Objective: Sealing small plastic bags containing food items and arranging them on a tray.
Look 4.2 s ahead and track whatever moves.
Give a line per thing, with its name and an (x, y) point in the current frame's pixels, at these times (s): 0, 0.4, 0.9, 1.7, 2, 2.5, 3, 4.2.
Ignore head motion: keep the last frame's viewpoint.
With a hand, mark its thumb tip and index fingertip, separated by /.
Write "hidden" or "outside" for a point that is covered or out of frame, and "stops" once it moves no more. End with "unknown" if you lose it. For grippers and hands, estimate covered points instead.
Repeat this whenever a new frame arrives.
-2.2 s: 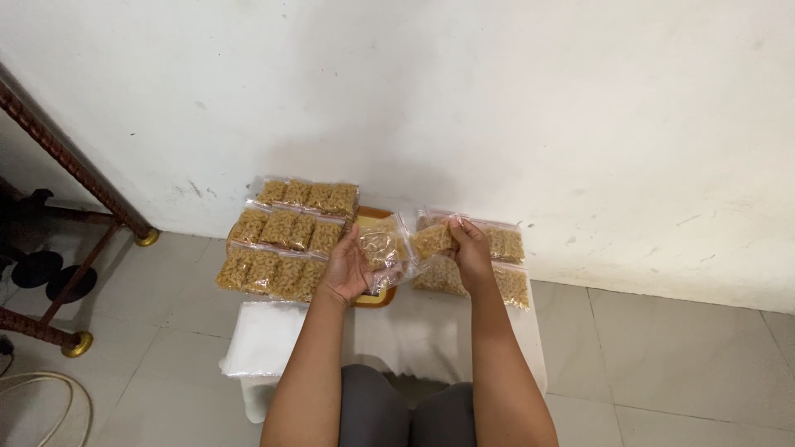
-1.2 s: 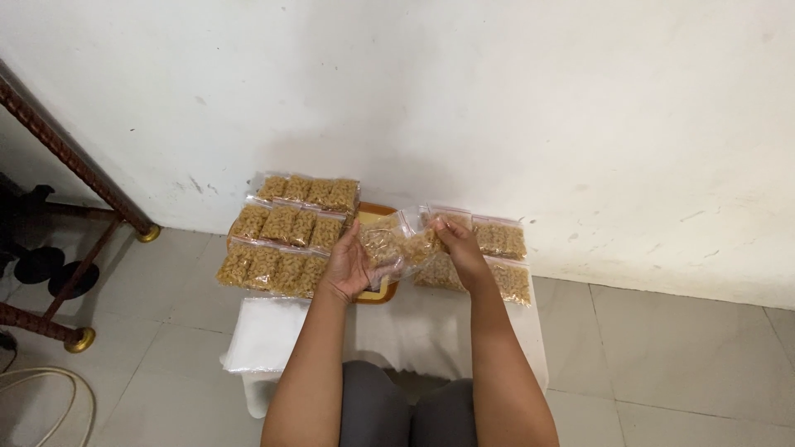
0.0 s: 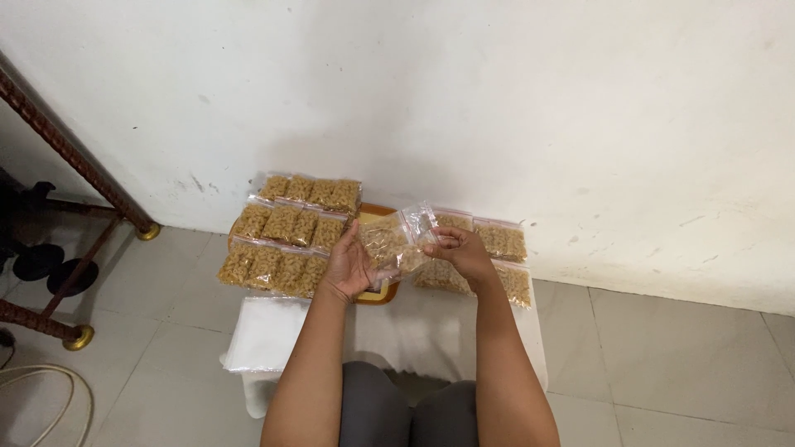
clear zip bag holding pasta packets: (397, 241) (396, 243) (392, 244) (387, 244) (388, 234) (386, 209) (402, 227) (398, 232)
small pasta packet: (410, 255) (405, 255) (394, 256) (391, 259) hidden hidden hidden hidden
left hand: (354, 223)/(384, 230) (358, 212)/(392, 224) (355, 223)/(384, 235) (384, 249)/(385, 231) (389, 264)/(386, 240) (386, 243)/(373, 220) (389, 242)/(375, 220) (405, 248)/(397, 236)
right hand: (426, 251)/(434, 231) (421, 248)/(423, 227) (410, 258)/(409, 228) (404, 267)/(408, 231) (409, 260)/(418, 229) (381, 248)/(393, 246) (410, 245)/(420, 230) (409, 251)/(418, 246)

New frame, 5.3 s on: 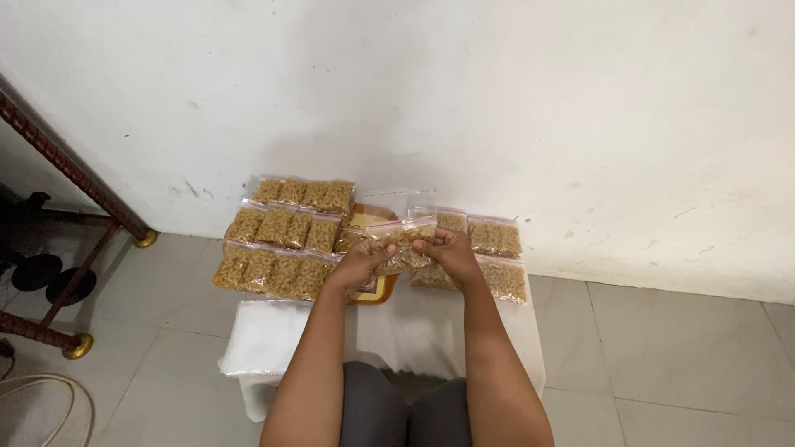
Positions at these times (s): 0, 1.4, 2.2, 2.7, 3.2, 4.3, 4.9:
left hand: (393, 246)/(392, 248) (403, 237)/(395, 229) (387, 239)/(386, 247) stops
right hand: (407, 242)/(415, 240) (414, 244)/(421, 235) (414, 236)/(421, 242) (413, 258)/(420, 240) (406, 259)/(418, 247) (409, 257)/(417, 250) (409, 241)/(416, 246)

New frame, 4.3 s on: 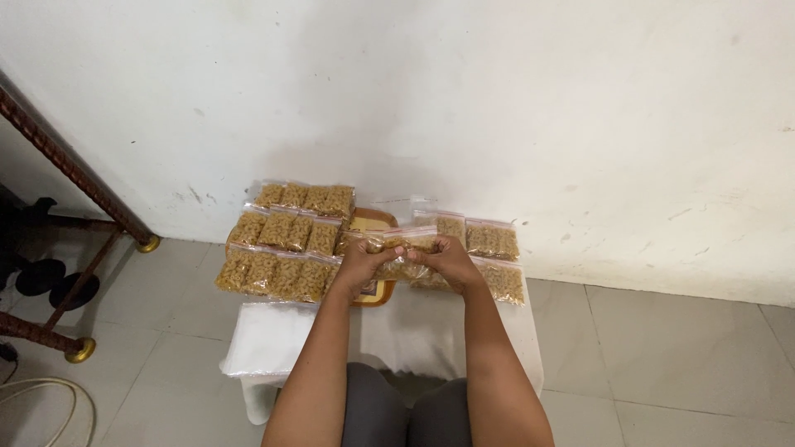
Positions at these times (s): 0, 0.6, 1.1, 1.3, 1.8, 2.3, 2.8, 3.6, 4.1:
left hand: (394, 255)/(388, 246) (393, 241)/(389, 247) (383, 237)/(387, 250) (391, 245)/(389, 248) (395, 245)/(395, 249) (391, 267)/(389, 253) (391, 268)/(386, 249) (405, 267)/(399, 249) (403, 251)/(398, 241)
right hand: (407, 257)/(415, 250) (407, 242)/(414, 246) (422, 241)/(429, 253) (419, 240)/(423, 251) (416, 243)/(427, 251) (410, 264)/(424, 252) (410, 264)/(429, 252) (414, 265)/(434, 258) (410, 253)/(430, 256)

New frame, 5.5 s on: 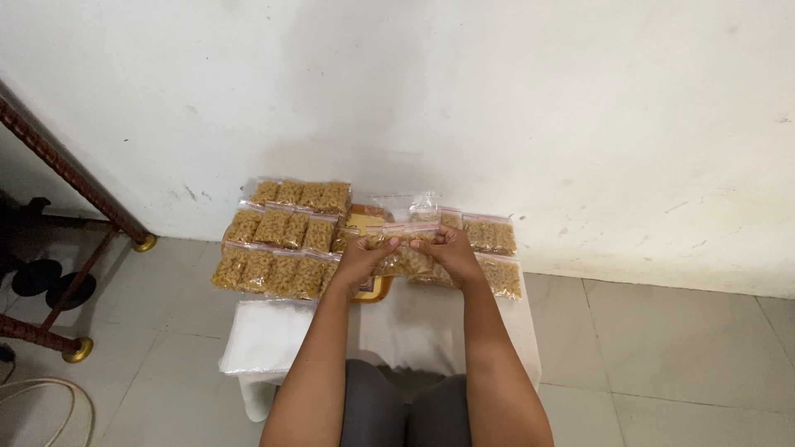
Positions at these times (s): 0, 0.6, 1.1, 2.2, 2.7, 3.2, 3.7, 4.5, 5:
clear zip bag holding pasta packets: (405, 238) (401, 235) (401, 233) (397, 236) (404, 236) (405, 239) (406, 250) (404, 259) (405, 266)
left hand: (400, 240)/(394, 243) (401, 272)/(394, 254) (392, 276)/(386, 257) (402, 265)/(394, 246) (397, 255)/(391, 246) (393, 247)/(387, 247) (395, 246)/(390, 249) (395, 241)/(392, 246) (382, 235)/(391, 221)
right hand: (414, 245)/(419, 232) (402, 265)/(426, 254) (409, 272)/(414, 250) (400, 276)/(427, 256) (406, 263)/(415, 253) (409, 250)/(416, 240) (410, 238)/(416, 237) (425, 242)/(423, 233) (436, 246)/(430, 240)

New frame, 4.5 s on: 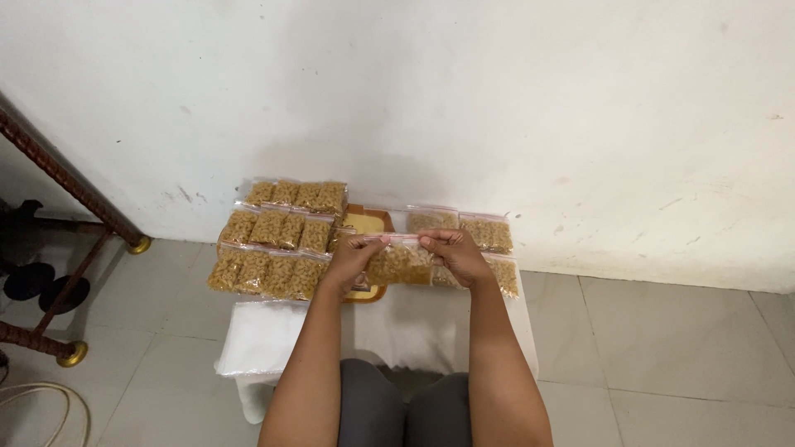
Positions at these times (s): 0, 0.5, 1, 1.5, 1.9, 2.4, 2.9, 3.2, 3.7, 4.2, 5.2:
clear zip bag holding pasta packets: (401, 258) (402, 266) (402, 263) (400, 251) (406, 241) (400, 238) (377, 221) (385, 234) (392, 244) (393, 243) (401, 244)
left hand: (392, 241)/(389, 246) (379, 235)/(387, 221) (376, 242)/(373, 244) (372, 236)/(369, 240) (354, 224)/(357, 214) (399, 210)/(408, 215) (391, 231)/(384, 221) (392, 239)/(388, 238) (394, 256)/(390, 248) (404, 255)/(394, 235) (401, 233)/(398, 240)
right hand: (421, 241)/(419, 232) (433, 245)/(427, 239) (433, 240)/(430, 246) (404, 240)/(409, 237) (420, 237)/(421, 235) (397, 230)/(403, 219) (404, 243)/(402, 204) (421, 234)/(432, 205) (399, 264)/(413, 252) (402, 266)/(408, 239) (406, 245)/(419, 245)

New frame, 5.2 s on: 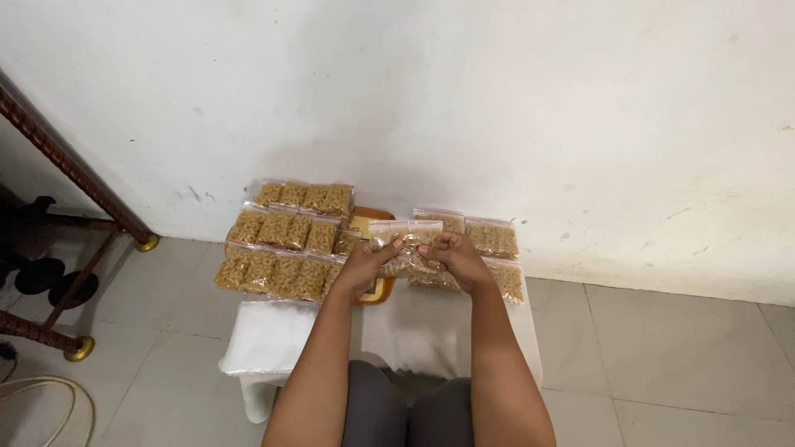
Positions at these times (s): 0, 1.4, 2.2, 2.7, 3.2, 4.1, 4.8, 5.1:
clear zip bag holding pasta packets: (406, 247) (406, 246) (403, 247) (406, 245) (401, 247) (419, 246) (470, 206) (492, 218)
left hand: (406, 237)/(403, 244) (406, 261)/(403, 250) (408, 255)/(394, 242) (403, 245)/(390, 241) (380, 242)/(376, 243) (410, 231)/(411, 241) (458, 201)/(443, 203) (477, 221)/(472, 217)
right hand: (411, 249)/(424, 249) (415, 259)/(431, 253) (417, 254)/(423, 243) (418, 247)/(425, 237) (413, 244)/(419, 242) (425, 252)/(440, 250) (485, 209)/(491, 209) (507, 218)/(514, 219)

